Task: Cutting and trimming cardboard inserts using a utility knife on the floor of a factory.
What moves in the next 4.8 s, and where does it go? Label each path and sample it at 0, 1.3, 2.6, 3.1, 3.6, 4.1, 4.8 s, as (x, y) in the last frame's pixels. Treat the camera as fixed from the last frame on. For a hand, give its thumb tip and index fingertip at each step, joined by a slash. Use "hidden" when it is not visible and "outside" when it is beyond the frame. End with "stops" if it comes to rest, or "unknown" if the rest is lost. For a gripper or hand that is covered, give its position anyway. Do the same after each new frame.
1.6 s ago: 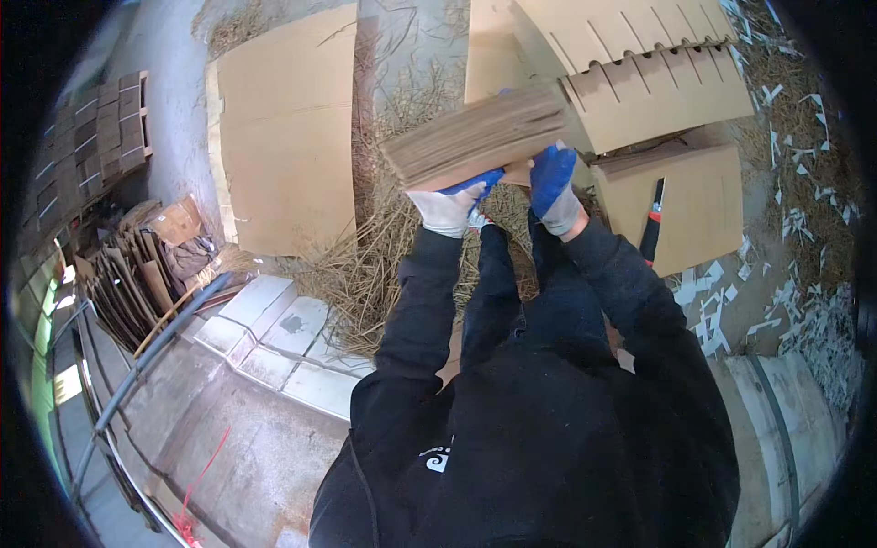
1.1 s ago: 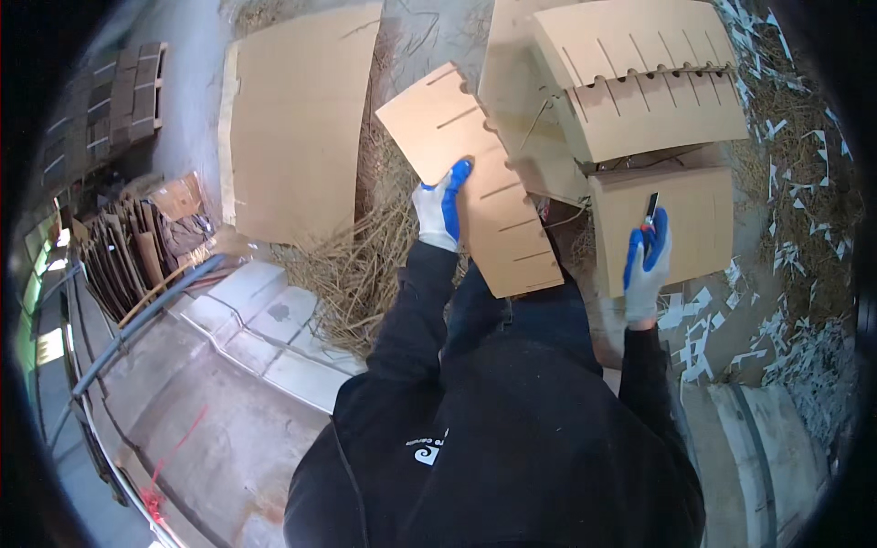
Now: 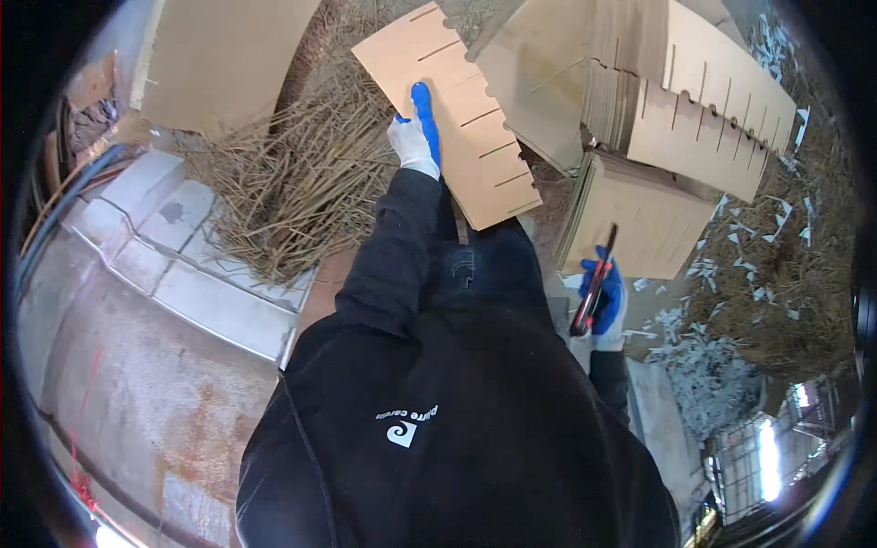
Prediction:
stack of slotted cardboard inserts: (452, 114) (474, 86) (479, 81) (479, 76) stops
red and black utility knife: (596, 284) (538, 124) (459, 62) (451, 61) (455, 60) (439, 55) (465, 44)
left hand: (418, 87)/(423, 98) (434, 71)/(431, 90) (457, 73)/(445, 91) (461, 74)/(448, 91) (463, 71)/(450, 92) stops
right hand: (609, 272)/(601, 249) (542, 129)/(550, 113) (519, 68)/(510, 51) (518, 59)/(502, 43) (518, 53)/(503, 40) (491, 48)/(493, 42) (514, 37)/(527, 34)

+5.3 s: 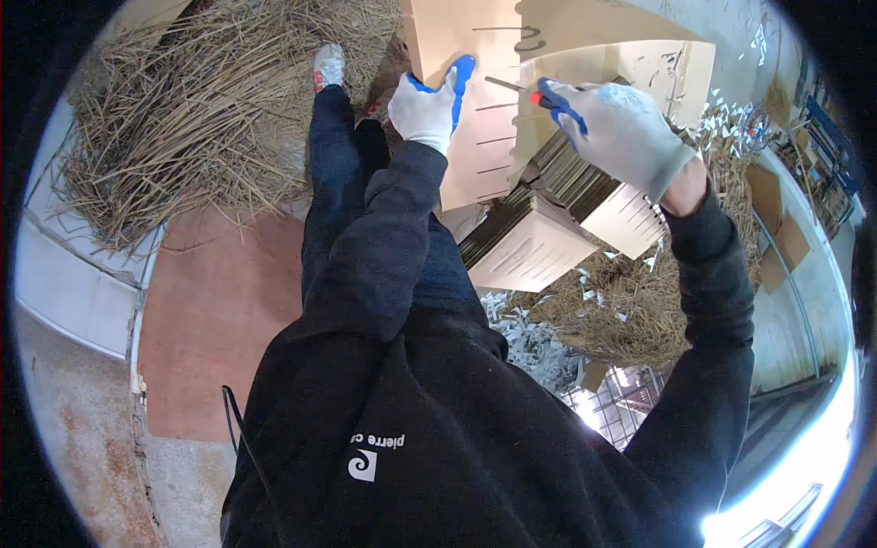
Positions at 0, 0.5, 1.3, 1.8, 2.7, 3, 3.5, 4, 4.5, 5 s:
red and black utility knife: (544, 101) (527, 86) (497, 72) (523, 75) (557, 113) (563, 142) (558, 131) (529, 113) (531, 112) (589, 103)
right hand: (567, 110)/(560, 90) (546, 93)/(546, 82) (508, 83)/(512, 80) (528, 78)/(538, 75) (574, 119)/(561, 88) (573, 109)/(551, 91) (565, 103)/(544, 89) (521, 83)/(513, 100) (510, 78)/(503, 93) (583, 68)/(572, 80)

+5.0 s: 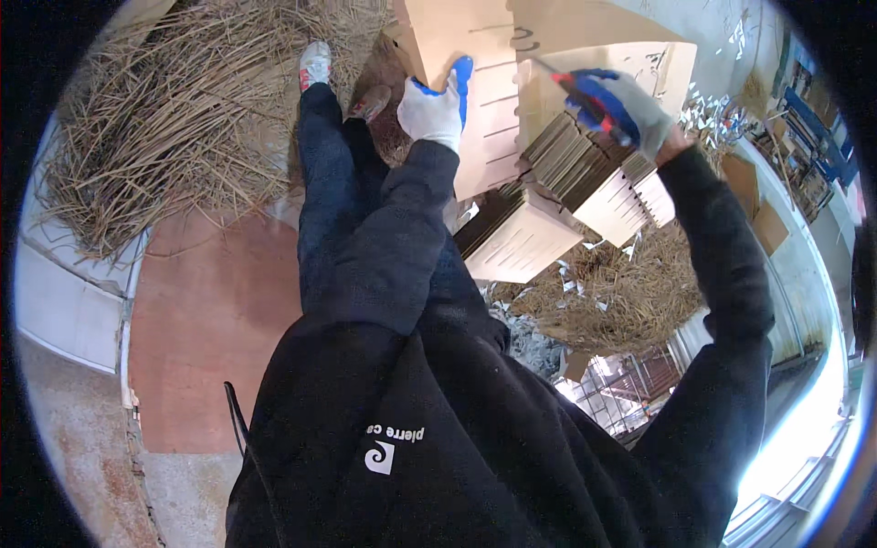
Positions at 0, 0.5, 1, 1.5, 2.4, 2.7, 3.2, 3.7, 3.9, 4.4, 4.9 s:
stack of slotted cardboard inserts: (474, 74) (432, 84) (460, 93) (493, 123) (412, 271) (486, 206) (456, 98) hidden hidden hidden hidden
red and black utility knife: (582, 100) (597, 94) (701, 194) (729, 248) (707, 220) (706, 252) (610, 239) (660, 252) (663, 251) (683, 268) (619, 219)
left hand: (451, 65)/(426, 75) (391, 47)/(404, 35) (417, 36)/(458, 13) (458, 67)/outside unknown
right hand: (578, 68)/(566, 78) (606, 89)/(584, 73) (644, 207)/(692, 147) (682, 269)/(746, 229) (680, 249)/(701, 195) (693, 278)/(715, 219) (624, 247)/(624, 205) (665, 270)/(677, 220) (663, 266)/(673, 225) (686, 283)/(696, 248) (646, 223)/(637, 188)

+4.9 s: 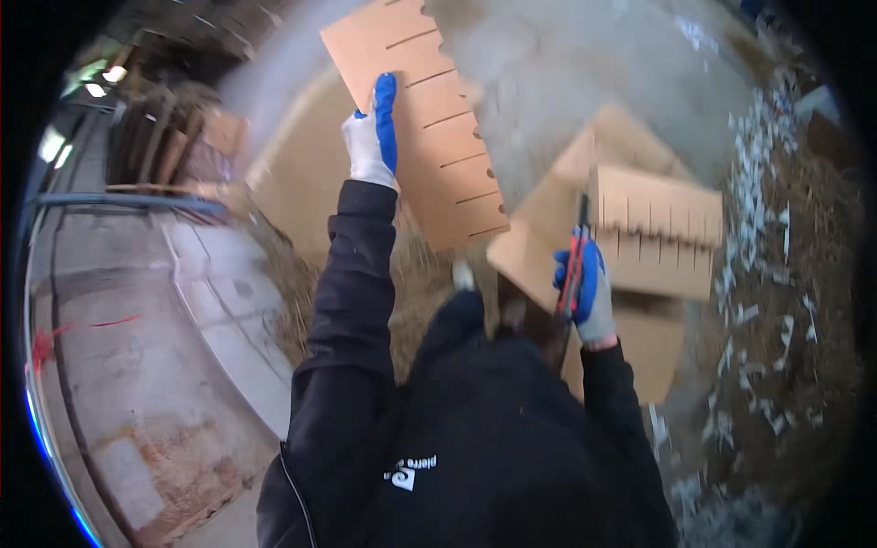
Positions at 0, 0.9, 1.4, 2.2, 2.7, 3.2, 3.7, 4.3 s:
stack of slotted cardboard inserts: (422, 121) (497, 258) (500, 255) (506, 249) stops
red and black utility knife: (574, 260) (517, 251) (519, 249) (519, 240) (519, 234) hidden hidden (523, 236)
left hand: (386, 80)/(383, 89) (477, 248)/(467, 251) (480, 245)/(473, 257) (485, 242)/(481, 252) (486, 244)/(485, 255) (486, 242)/(483, 253) (489, 241)/(486, 255) (493, 243)/(486, 254)
right hand: (587, 244)/(574, 234) (521, 251)/(524, 248) (523, 250)/(523, 244) (516, 237)/(520, 239) (522, 233)/(526, 231) (517, 236)/(523, 236) (514, 236)/(520, 236) (521, 230)/(531, 229)

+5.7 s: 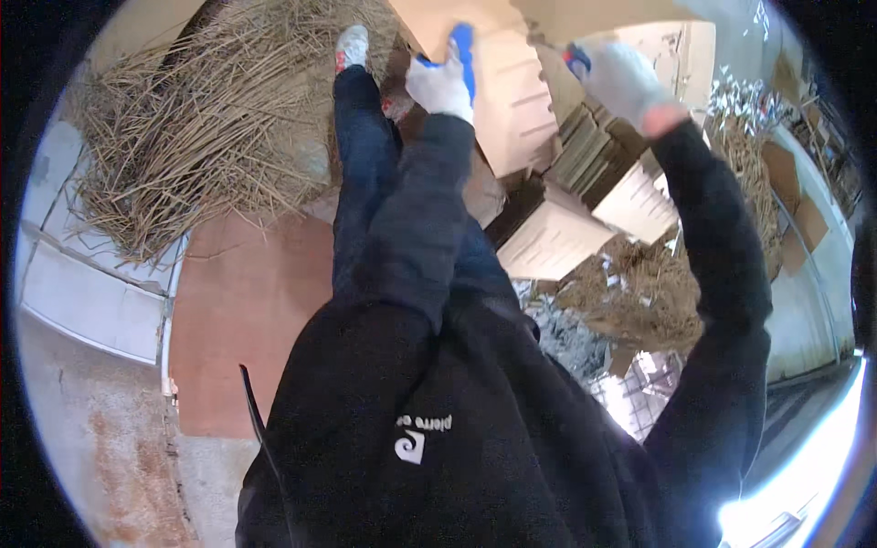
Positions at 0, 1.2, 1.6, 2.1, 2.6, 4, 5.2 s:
stack of slotted cardboard inserts: (491, 66) (467, 38) (400, 68) (329, 173) (324, 254) (392, 318) (465, 106)
red and black utility knife: (571, 59) (646, 125) (700, 190) (683, 268) (642, 374) (557, 354) (591, 127)
left hand: (446, 36)/(430, 45) outside (253, 41)/outside (227, 94)/(364, 51) (346, 115)/(475, 107) (388, 143)/(449, 105) (447, 85)/(426, 87)
right hand: (580, 63)/(588, 65) (608, 147)/(644, 104) (682, 181)/(698, 143) (662, 283)/(689, 220) (575, 411)/(649, 365) (492, 396)/(560, 339) (599, 146)/(598, 108)

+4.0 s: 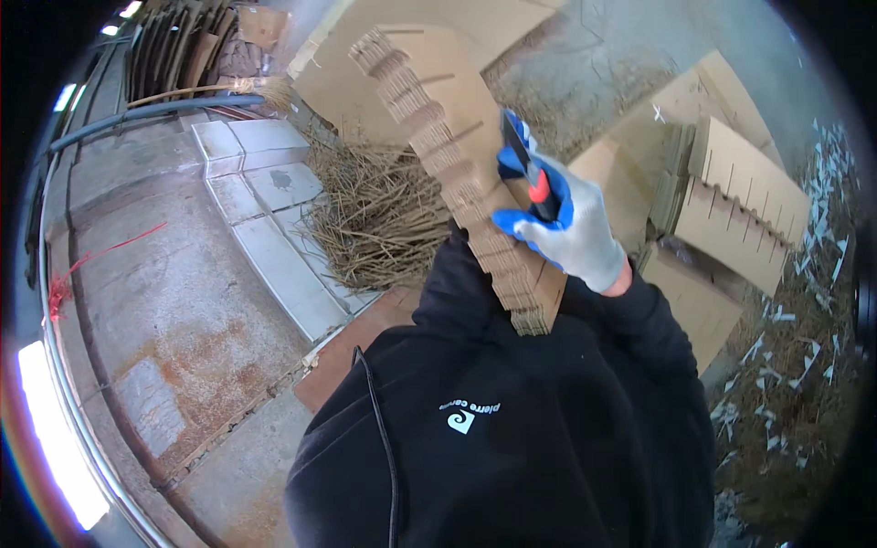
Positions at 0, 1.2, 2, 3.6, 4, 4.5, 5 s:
stack of slotted cardboard inserts: (469, 171) (586, 196) (591, 211) (597, 212) (577, 184) (559, 139) (601, 139)
red and black utility knife: (534, 178) (628, 156) (603, 136) (617, 144) (595, 121) (611, 95) (673, 97)
left hand: (477, 129)/(501, 124) (570, 179)/(561, 185) (577, 205)/(564, 206) (589, 207)/(572, 212) (559, 172)/(559, 172) (543, 141)/(537, 120) (576, 76)/(567, 56)
right hand: (509, 217)/(519, 154) (637, 165)/(629, 143) (604, 134)/(610, 129) (611, 138)/(626, 139) (584, 141)/(594, 130) (580, 132)/(593, 102) (629, 124)/(648, 104)

